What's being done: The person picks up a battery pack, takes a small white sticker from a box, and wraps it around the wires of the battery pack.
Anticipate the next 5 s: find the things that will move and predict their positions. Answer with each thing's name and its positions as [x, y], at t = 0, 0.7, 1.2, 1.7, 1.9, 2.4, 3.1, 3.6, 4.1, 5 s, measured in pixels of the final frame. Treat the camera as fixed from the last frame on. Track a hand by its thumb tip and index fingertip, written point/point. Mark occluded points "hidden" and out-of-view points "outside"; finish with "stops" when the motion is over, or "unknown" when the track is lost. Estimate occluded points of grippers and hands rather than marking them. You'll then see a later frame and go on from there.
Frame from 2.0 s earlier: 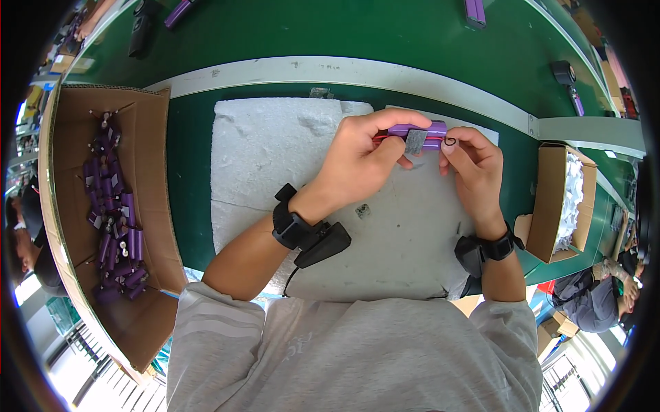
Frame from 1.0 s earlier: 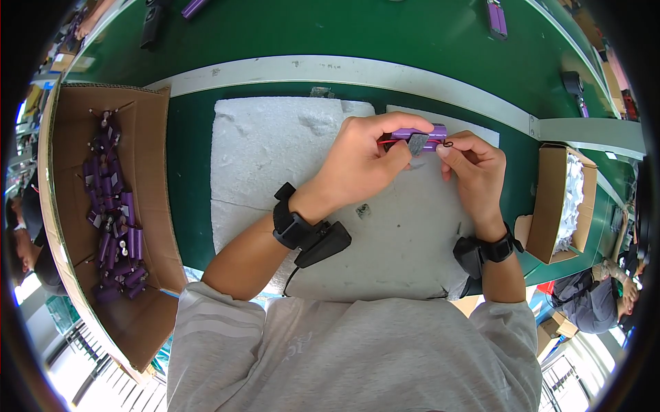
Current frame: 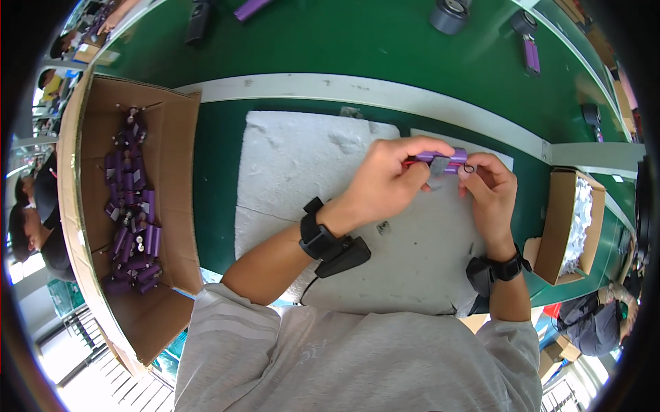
right hand: [462, 170]/[463, 164] [469, 169]/[476, 170] [476, 168]/[484, 168] [468, 166]/[468, 161] [468, 167]/[467, 164] [476, 168]/[475, 166] [475, 166]/[474, 164] [470, 169]/[470, 165] [464, 169]/[461, 164] [465, 170]/[461, 164]

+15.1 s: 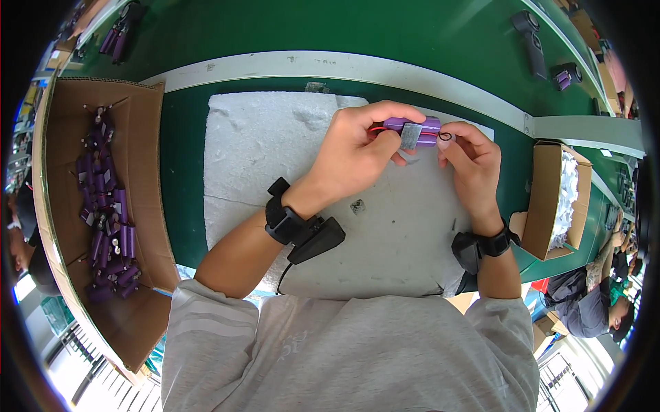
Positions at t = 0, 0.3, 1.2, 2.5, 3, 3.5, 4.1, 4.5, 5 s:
purple battery pack with wires: [411, 133] [411, 133] [411, 132] [404, 124] [404, 121] [408, 129] [399, 129] [393, 125] [384, 131]
left hand: [391, 135]/[420, 122] [391, 136]/[420, 123] [390, 132]/[419, 121] [386, 119]/[415, 111] [386, 118]/[413, 108] [390, 129]/[417, 115] [381, 131]/[410, 117] [372, 128]/[399, 115] [364, 130]/[390, 115]
right hand: [440, 141]/[439, 131] [441, 141]/[440, 131] [443, 141]/[440, 131] [450, 135]/[449, 128] [457, 132]/[454, 124] [454, 139]/[448, 136] [452, 135]/[449, 130] [443, 133]/[439, 131] [433, 137]/[430, 134]

